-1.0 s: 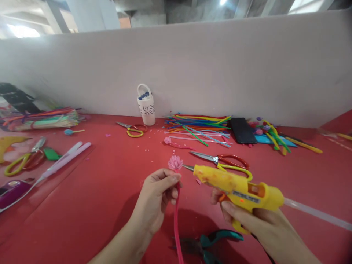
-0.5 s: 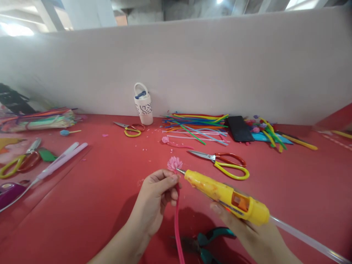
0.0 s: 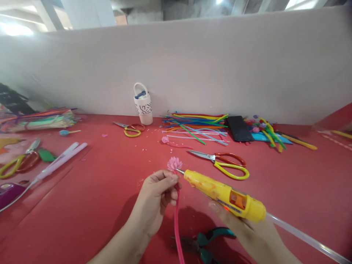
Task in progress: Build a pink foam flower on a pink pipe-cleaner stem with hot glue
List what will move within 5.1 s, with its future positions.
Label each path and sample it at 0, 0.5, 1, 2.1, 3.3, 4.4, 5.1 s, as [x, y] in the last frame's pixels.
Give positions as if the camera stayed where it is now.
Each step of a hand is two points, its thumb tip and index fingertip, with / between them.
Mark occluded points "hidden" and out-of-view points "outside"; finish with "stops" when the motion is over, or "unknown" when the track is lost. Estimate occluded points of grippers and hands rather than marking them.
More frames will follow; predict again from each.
pink foam flower on pipe-cleaner stem: [175, 166] [175, 167] [173, 165] [171, 165] [185, 176] [185, 175] [188, 179]
yellow hot glue gun: [227, 196] [225, 196] [225, 197] [201, 166] [206, 168] stops
left hand: [179, 176]/[175, 182] [179, 176]/[176, 183] [179, 174]/[174, 181] [178, 173]/[173, 178] [191, 187]/[187, 193] [190, 188]/[185, 194] [190, 192]/[184, 194]
right hand: [211, 204]/[212, 188] [210, 206]/[211, 189] [211, 205]/[214, 190] [189, 176]/[191, 174] [197, 178]/[195, 186] [198, 182]/[192, 183] [199, 183]/[193, 187]

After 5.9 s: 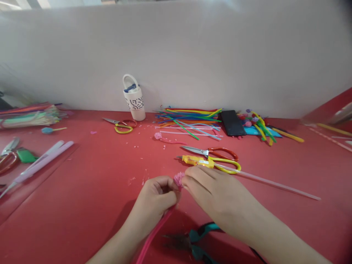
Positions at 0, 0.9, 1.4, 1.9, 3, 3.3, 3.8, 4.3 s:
pink foam flower on pipe-cleaner stem: [179, 181] [172, 192] [169, 199] [168, 201] [169, 201] [170, 202] [165, 170] [192, 143]
left hand: [180, 197]/[178, 197] [168, 195]/[175, 203] [167, 199]/[173, 199] [167, 199]/[175, 200] [166, 200]/[175, 201] [168, 201]/[176, 201] [174, 179]/[170, 179] [201, 153]/[195, 164]
right hand: [195, 187]/[185, 190] [189, 203]/[185, 205] [181, 208]/[182, 209] [179, 206]/[181, 208] [180, 207]/[184, 211] [181, 209]/[185, 208] [184, 188]/[178, 187] [194, 158]/[195, 178]

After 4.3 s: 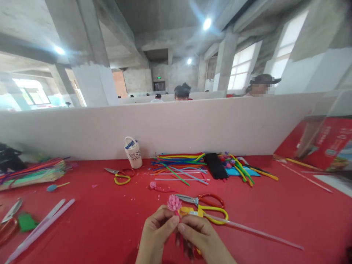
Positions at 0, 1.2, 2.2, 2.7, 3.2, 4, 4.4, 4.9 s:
pink foam flower on pipe-cleaner stem: [174, 205] [180, 198] stops
left hand: [179, 216]/[178, 225] [188, 205]/[187, 213] [188, 207]/[188, 211] [190, 206]/[189, 210] [189, 204]/[187, 208] stops
right hand: [176, 220]/[180, 239] [187, 203]/[185, 205] [191, 204]/[192, 210] [191, 203]/[194, 211] [188, 200]/[191, 208] [190, 203]/[193, 208] [189, 201]/[191, 208] [189, 201]/[190, 208]

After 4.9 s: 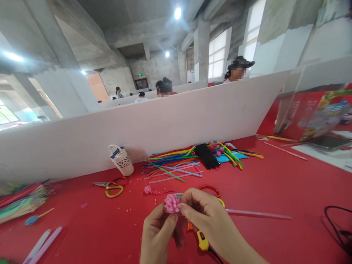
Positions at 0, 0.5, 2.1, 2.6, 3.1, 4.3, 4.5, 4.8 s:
pink foam flower on pipe-cleaner stem: [172, 205] [171, 205] [170, 228] [171, 232] [169, 232] [161, 201] [163, 207] [166, 210]
right hand: [182, 206]/[184, 214] [181, 206]/[184, 213] [186, 224]/[182, 231] [185, 228]/[179, 238] [184, 233]/[179, 240] [175, 220]/[178, 227] [172, 220]/[174, 224] [177, 223]/[177, 227]

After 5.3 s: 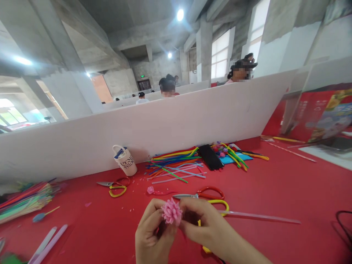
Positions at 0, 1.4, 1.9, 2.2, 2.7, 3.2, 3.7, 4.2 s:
pink foam flower on pipe-cleaner stem: [172, 213] [189, 241] [171, 206] [174, 194] [187, 185] [190, 189] [190, 194] [189, 188]
right hand: [179, 225]/[181, 226] [185, 239]/[192, 239] [173, 228]/[178, 229] [175, 212]/[180, 216] [178, 210]/[180, 210] [181, 214]/[181, 218] [181, 216]/[181, 223] [182, 204]/[188, 216]

